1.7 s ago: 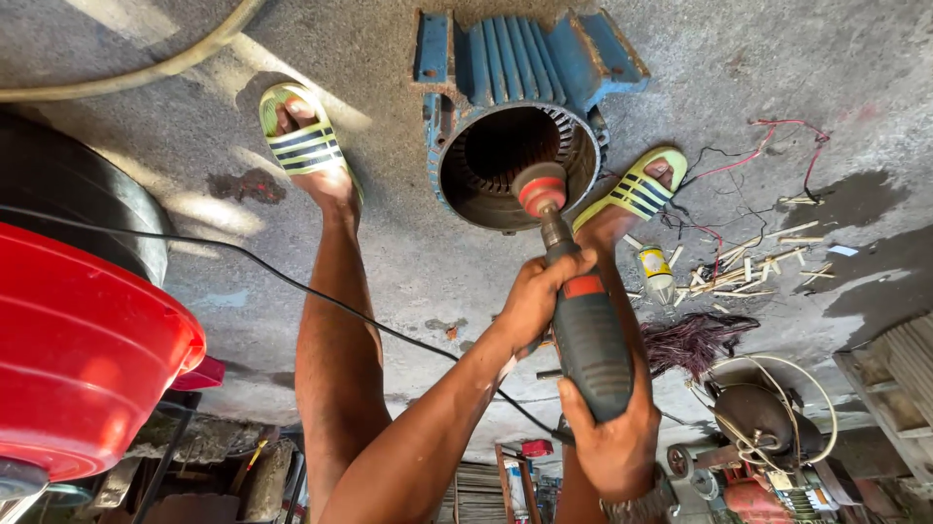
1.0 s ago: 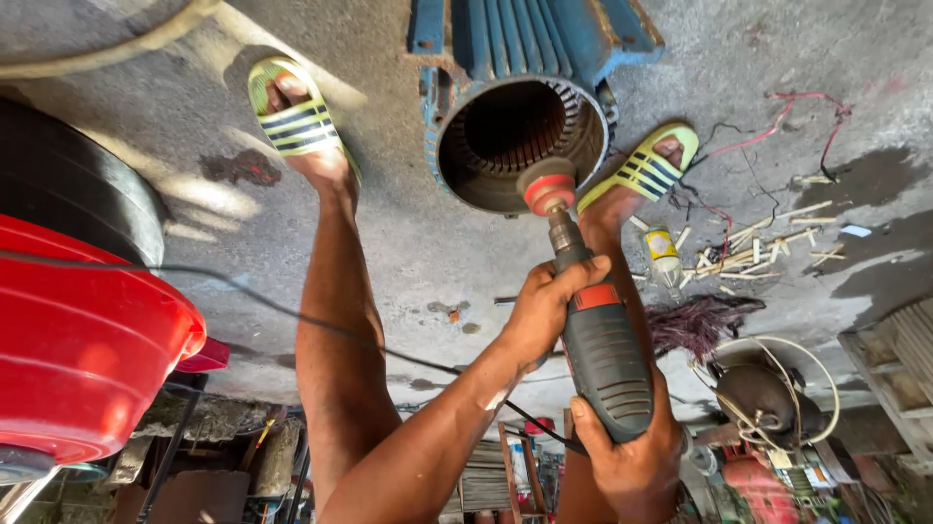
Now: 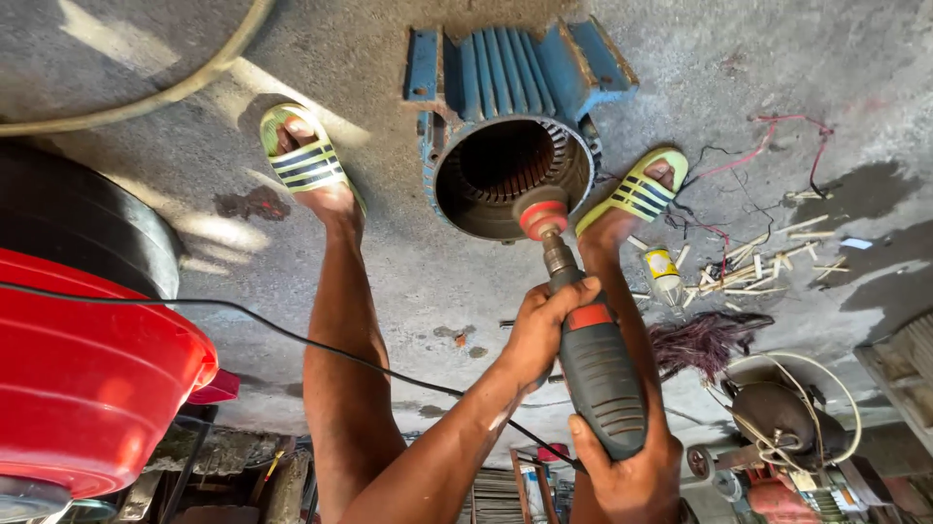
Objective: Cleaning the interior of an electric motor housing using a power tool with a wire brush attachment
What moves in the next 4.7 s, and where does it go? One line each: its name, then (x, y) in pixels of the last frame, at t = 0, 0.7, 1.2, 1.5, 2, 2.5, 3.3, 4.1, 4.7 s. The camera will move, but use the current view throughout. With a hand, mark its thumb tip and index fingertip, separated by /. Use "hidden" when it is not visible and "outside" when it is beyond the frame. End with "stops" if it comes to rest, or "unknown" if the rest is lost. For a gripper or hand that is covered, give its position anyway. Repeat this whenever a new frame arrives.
grey and red power drill with wire brush: (590, 335) (598, 327) (594, 317) (599, 308) (603, 318) (600, 308) (610, 318) (598, 323) (604, 309)
left hand: (587, 288)/(593, 303) (600, 280)/(603, 296) (596, 268)/(602, 285) (597, 262)/(605, 276) (604, 272)/(604, 289) (598, 258)/(604, 266) (613, 270)/(610, 287) (600, 279)/(598, 297) (606, 261)/(603, 279)
right hand: (577, 428)/(625, 374) (576, 416)/(638, 368) (572, 398)/(629, 348) (580, 387)/(611, 358) (586, 403)/(621, 373) (583, 389)/(618, 367) (590, 404)/(626, 374) (583, 409)/(629, 367) (585, 391)/(622, 363)

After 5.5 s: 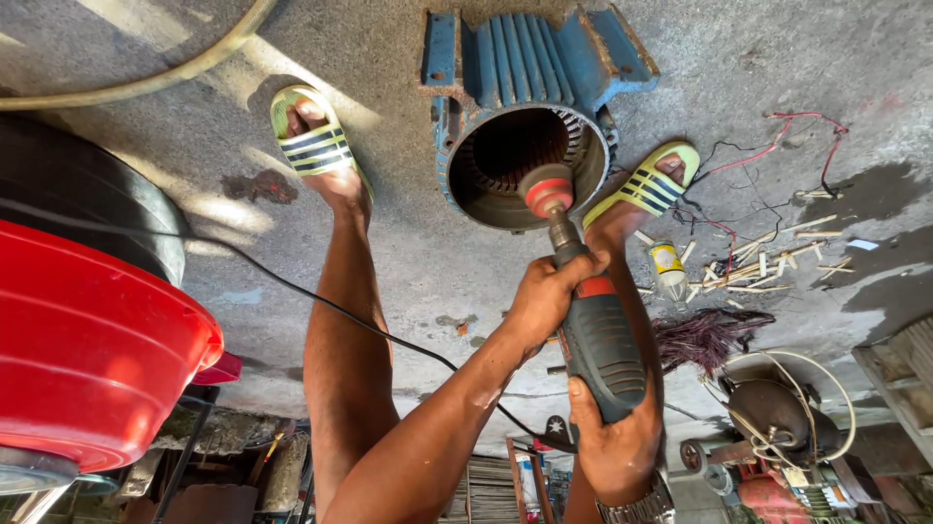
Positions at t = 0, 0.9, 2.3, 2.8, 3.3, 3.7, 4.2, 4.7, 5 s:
grey and red power drill with wire brush: (595, 307) (618, 352) (654, 295) (646, 272) (640, 266) (642, 275) (641, 292) (621, 291) (609, 306)
left hand: (595, 263)/(593, 285) (632, 310)/(624, 325) (641, 235)/(643, 256) (630, 206)/(642, 230) (621, 197)/(640, 221) (628, 211)/(642, 237) (630, 227)/(640, 256) (615, 236)/(620, 261) (601, 256)/(608, 280)
right hand: (576, 386)/(605, 370) (591, 439)/(626, 409) (649, 362)/(649, 360) (647, 341)/(643, 339) (635, 337)/(640, 332) (641, 342)/(630, 357) (636, 359)/(639, 350) (609, 357)/(619, 352) (595, 372)/(602, 371)

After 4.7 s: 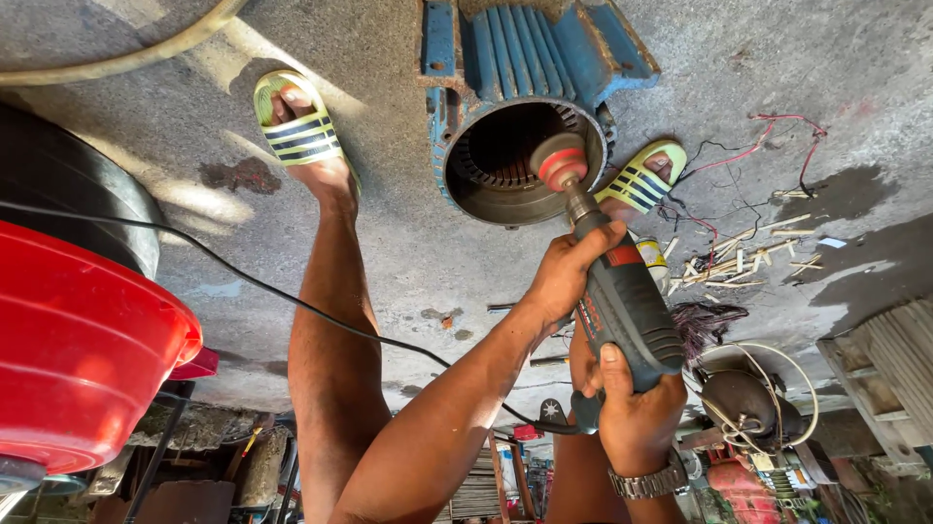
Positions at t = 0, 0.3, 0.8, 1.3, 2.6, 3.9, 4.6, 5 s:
grey and red power drill with wire brush: (620, 284) (606, 299) (620, 291) (626, 276) (610, 266) (623, 299) (620, 293) (596, 289)
left hand: (614, 230)/(617, 255) (600, 250)/(605, 274) (617, 233)/(609, 257) (622, 216)/(623, 238) (602, 210)/(612, 226) (617, 242)/(615, 261) (610, 240)/(619, 253) (586, 239)/(592, 254)
right hand: (608, 350)/(617, 345) (593, 365)/(599, 364) (597, 358)/(620, 351) (611, 348)/(634, 341) (597, 338)/(633, 328) (605, 382)/(641, 370) (600, 379)/(638, 350) (579, 365)/(618, 335)

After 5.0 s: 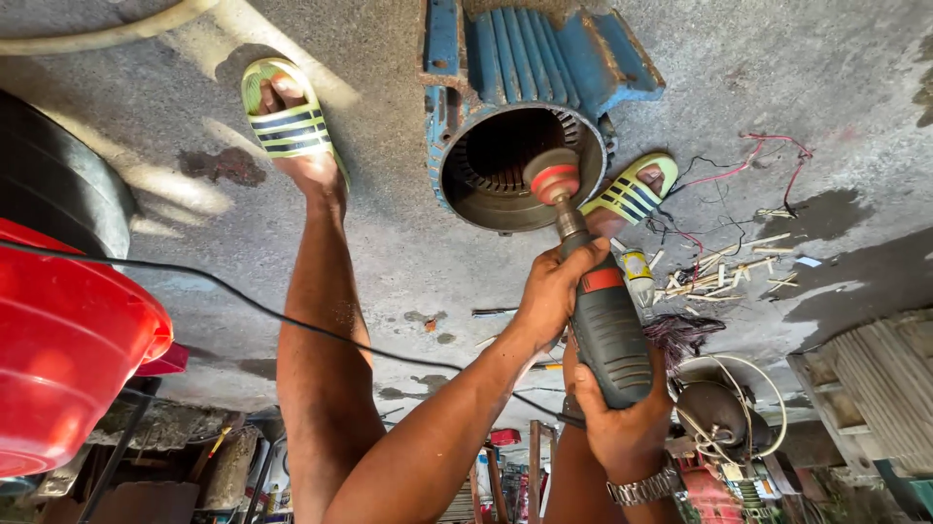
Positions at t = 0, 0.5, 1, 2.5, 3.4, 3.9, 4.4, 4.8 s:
grey and red power drill with wire brush: (602, 300) (557, 313) (556, 307) (552, 313) (539, 308) (507, 308) (562, 305) (500, 300)
left hand: (596, 249)/(601, 264) (553, 265)/(563, 275) (566, 261)/(565, 283) (531, 258)/(548, 274) (521, 254)/(532, 260) (487, 247)/(501, 259) (528, 250)/(579, 247) (469, 240)/(521, 259)
right hand: (581, 376)/(621, 347) (530, 385)/(579, 345) (545, 387)/(601, 323) (581, 397)/(597, 308) (570, 391)/(574, 307) (549, 382)/(550, 302) (627, 352)/(597, 289) (549, 375)/(545, 287)

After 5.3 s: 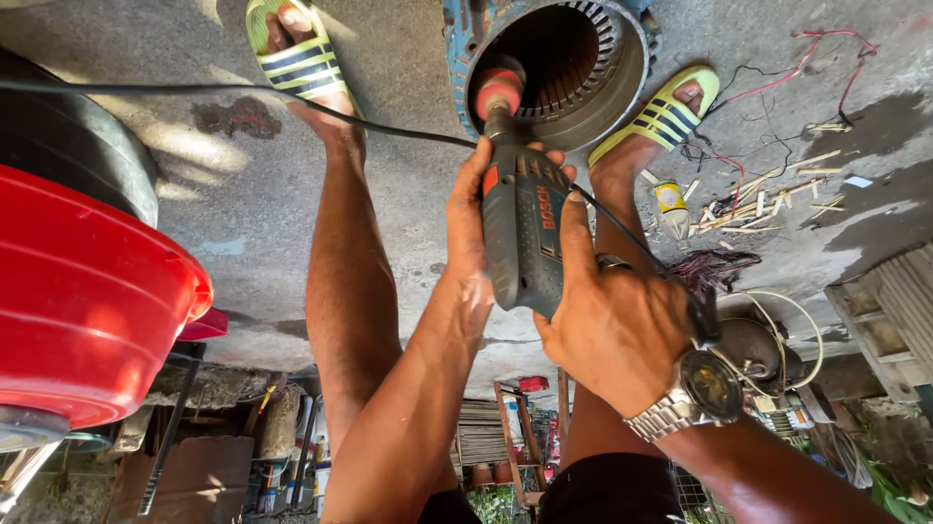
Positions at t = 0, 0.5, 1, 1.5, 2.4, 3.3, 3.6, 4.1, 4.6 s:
grey and red power drill with wire brush: (522, 204) (535, 192) (544, 191) (595, 234) (590, 216) (589, 235) (588, 208) (586, 205) (547, 212)
left hand: (480, 142)/(531, 150) (501, 122)/(543, 136) (512, 124)/(556, 142) (594, 176)/(603, 185) (582, 151)/(611, 174) (592, 170)/(615, 183) (585, 137)/(614, 159) (576, 124)/(605, 135) (525, 143)/(557, 144)
right hand: (547, 309)/(585, 192) (557, 299)/(600, 189) (563, 299)/(607, 189) (592, 342)/(644, 247) (590, 331)/(651, 226) (577, 342)/(639, 253) (569, 326)/(647, 223) (573, 322)/(649, 211) (563, 309)/(632, 206)

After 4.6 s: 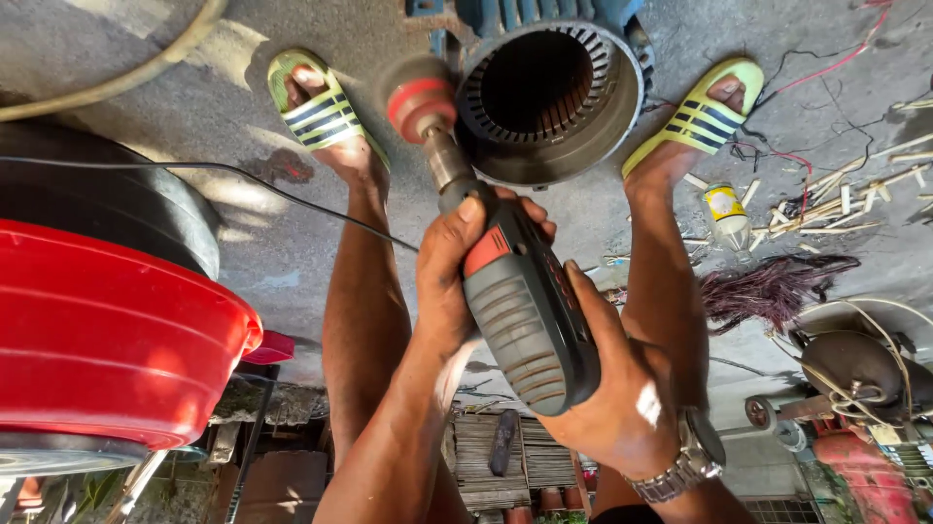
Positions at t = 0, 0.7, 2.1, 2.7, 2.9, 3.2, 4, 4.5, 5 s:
grey and red power drill with wire brush: (504, 271) (565, 321) (577, 326) (656, 312) (680, 301) (714, 272) (676, 232) (554, 241) (569, 274)
left hand: (469, 209)/(512, 201) (547, 271)/(574, 280) (563, 273)/(587, 292) (652, 255)/(663, 287) (676, 246)/(683, 268) (709, 210)/(710, 241) (673, 166)/(697, 183) (528, 183)/(555, 204) (555, 226)/(573, 232)
right hand: (537, 364)/(594, 261) (561, 415)/(615, 334) (582, 429)/(629, 347) (641, 423)/(703, 347) (659, 416)/(716, 353) (690, 403)/(760, 337) (635, 367)/(731, 280) (559, 374)/(617, 270) (555, 385)/(606, 310)

